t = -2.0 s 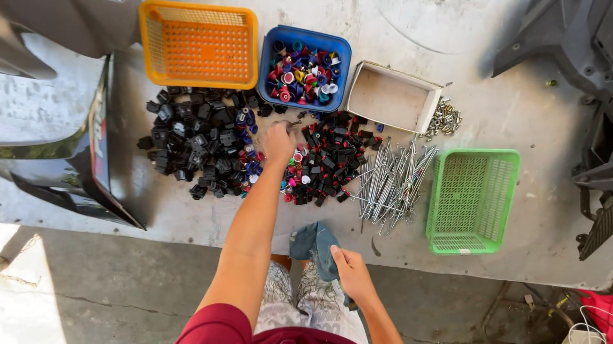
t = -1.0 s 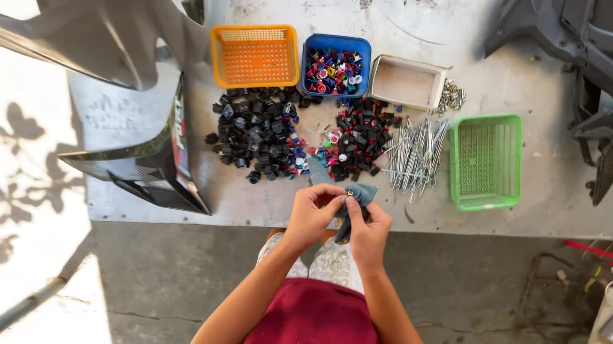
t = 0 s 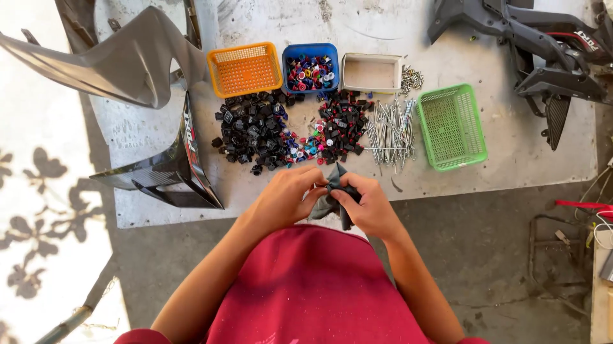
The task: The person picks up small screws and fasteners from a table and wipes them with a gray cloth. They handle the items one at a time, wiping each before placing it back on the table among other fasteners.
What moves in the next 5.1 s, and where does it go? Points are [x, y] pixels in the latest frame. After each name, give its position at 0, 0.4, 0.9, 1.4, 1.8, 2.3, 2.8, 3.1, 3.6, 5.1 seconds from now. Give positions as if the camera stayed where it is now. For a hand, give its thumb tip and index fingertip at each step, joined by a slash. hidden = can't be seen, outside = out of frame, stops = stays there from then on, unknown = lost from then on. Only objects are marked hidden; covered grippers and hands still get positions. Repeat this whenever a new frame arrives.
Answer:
gray cloth: [333, 196] [361, 183] [361, 177] [343, 163] [320, 187] [308, 196] [319, 202] [319, 188] [329, 192] [300, 218]
small dark-capped screw: [328, 186] hidden hidden hidden [298, 163] [298, 196] [299, 147] [294, 102] hidden hidden
left hand: [323, 191]/[321, 184] [350, 191]/[344, 190] [351, 169]/[349, 179] [330, 164]/[331, 172] [292, 162]/[298, 158] [299, 200]/[300, 178] [299, 148]/[296, 145] [299, 102]/[296, 103] [310, 121]/[306, 122] [304, 189]/[298, 193]
right hand: [335, 191]/[338, 193] [361, 191]/[365, 182] [359, 177]/[362, 174] [340, 171]/[343, 170] [331, 179]/[326, 175] [304, 196]/[305, 190] [328, 197]/[325, 194] [336, 188]/[338, 186] [354, 198]/[348, 193] [308, 203]/[307, 201]

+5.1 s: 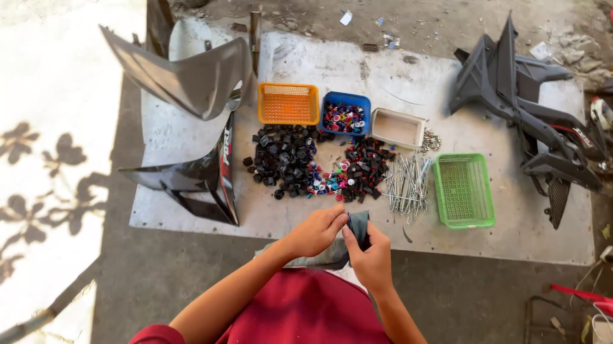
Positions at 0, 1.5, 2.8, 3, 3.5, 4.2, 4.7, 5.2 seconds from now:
gray cloth: [337, 245] [384, 229] [379, 203] [372, 208] [367, 236] [360, 239] [371, 221] [376, 216]
small metal screw: [346, 214] [366, 204] [361, 193] [371, 198] [334, 181] hidden hidden hidden
blue-capped screw: hidden hidden hidden hidden hidden hidden [331, 185] [365, 217]
left hand: [348, 218]/[340, 222] [365, 205]/[365, 223] [360, 191]/[361, 201] [372, 195]/[368, 196] [343, 178]/[338, 182] [330, 158]/[322, 159] [338, 184]/[335, 187] [362, 219]/[366, 215]
right hand: [347, 232]/[345, 230] [379, 219]/[376, 225] [366, 209]/[371, 203] [377, 201]/[376, 201] [376, 217]/[373, 226] [367, 246]/[366, 251] [374, 226]/[374, 229] [376, 231]/[374, 223]

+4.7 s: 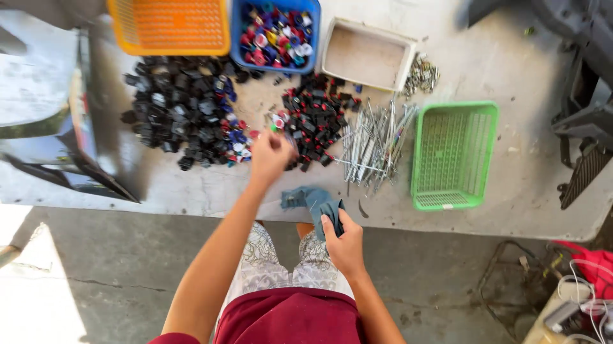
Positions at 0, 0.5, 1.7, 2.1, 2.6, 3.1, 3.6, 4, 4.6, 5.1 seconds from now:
gray cloth: [322, 207] [267, 300] [312, 311] [348, 305] [306, 314] [195, 315] [213, 333] [297, 249] [322, 173] [317, 198]
blue-capped screw: [276, 142] [250, 298] outside [287, 305] outside [191, 299] [196, 322] [284, 205] [265, 51] hidden
left hand: [286, 140]/[281, 146] [241, 306]/[256, 289] outside/[272, 335] [278, 311]/[280, 304] outside [186, 303]/[189, 301] [192, 326]/[180, 317] [277, 198]/[274, 199] [278, 42]/[271, 53] [282, 66]/[267, 65]
right hand: [324, 217]/[325, 218] [264, 323]/[263, 311] [294, 317]/[301, 306] [334, 306]/[336, 293] [309, 292]/[295, 282] [190, 328]/[209, 325] [196, 333]/[213, 331] [318, 236]/[321, 230] [370, 203]/[353, 191] [329, 208]/[323, 211]

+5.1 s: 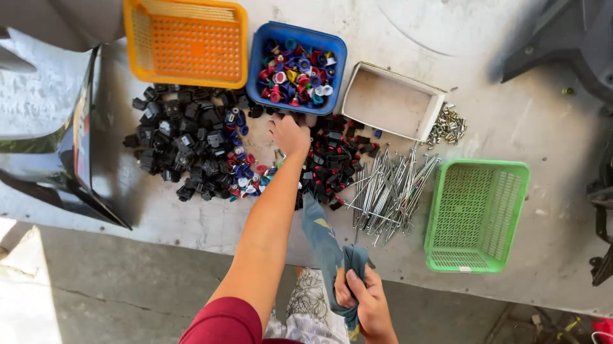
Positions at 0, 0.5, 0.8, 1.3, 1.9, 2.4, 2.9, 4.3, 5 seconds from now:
gray cloth: [337, 258] [314, 307] outside outside outside outside outside outside outside
dark blue-capped screw: hidden hidden [279, 181] outside outside outside outside outside outside
left hand: [305, 116]/[291, 114] [313, 109]/[297, 104] [276, 186]/[280, 174] outside outside outside outside outside outside
right hand: [350, 270]/[344, 272] [334, 317]/[320, 305] outside/[294, 337] outside outside outside outside outside outside

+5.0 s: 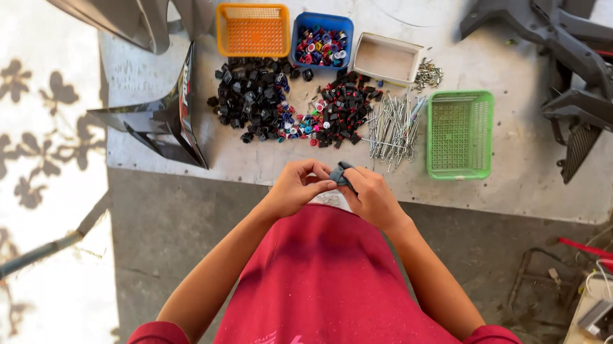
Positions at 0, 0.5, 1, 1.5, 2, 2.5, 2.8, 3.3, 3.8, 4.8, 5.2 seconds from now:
gray cloth: [341, 176] [339, 184] [324, 180] [327, 187] [299, 190] [307, 214] [336, 215] [397, 156] [355, 144] [298, 166] [314, 176]
dark blue-capped screw: [331, 179] [310, 160] hidden hidden hidden hidden hidden hidden hidden hidden hidden
turquoise cap fastener: [306, 130] [306, 130] [306, 130] [294, 133] [269, 173] [270, 197] [315, 198] [352, 171] [321, 162] [274, 146] [313, 117]
left hand: [331, 183]/[325, 183] [308, 157]/[308, 159] [305, 83]/[302, 85] [298, 146]/[296, 137] [283, 181]/[292, 183] [290, 192]/[298, 179] [325, 185]/[334, 172] [351, 173]/[353, 154] [335, 171]/[345, 142] [283, 159]/[279, 116] [314, 125]/[319, 107]
right hand: [339, 185]/[349, 181] [352, 162]/[348, 172] [331, 202]/[333, 203] [341, 202]/[335, 196] [290, 203]/[291, 193] [314, 193]/[310, 199] [350, 174]/[350, 188] [379, 164]/[383, 173] [354, 164]/[355, 164] [294, 161]/[296, 162] [327, 162]/[325, 160]

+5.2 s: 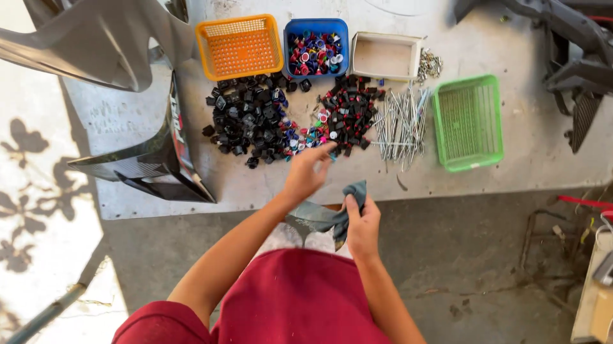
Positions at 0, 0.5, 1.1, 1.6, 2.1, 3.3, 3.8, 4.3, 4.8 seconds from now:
gray cloth: [337, 212] [338, 204] [338, 204] [349, 203] [335, 245] [420, 215] [394, 211] [344, 211] [336, 232]
turquoise cap fastener: [331, 157] [324, 49] stops
white and red cap fastener: hidden hidden [311, 146] [326, 169] [316, 243] [400, 205] [372, 165] [345, 191] [322, 213]
left hand: [327, 159]/[331, 140] [311, 96]/[308, 90] [315, 147]/[312, 140] [322, 171]/[330, 159] [317, 251]/[325, 205] [402, 211]/[392, 159] [374, 174]/[373, 148] [328, 186]/[333, 181] [319, 212]/[328, 210]
right hand: [349, 196]/[346, 193] [350, 212]/[348, 212] [346, 211]/[343, 210] [343, 211]/[346, 204] [324, 256]/[322, 238] [415, 227]/[411, 215] [393, 220]/[390, 214] [339, 218]/[344, 207] [331, 238]/[334, 230]

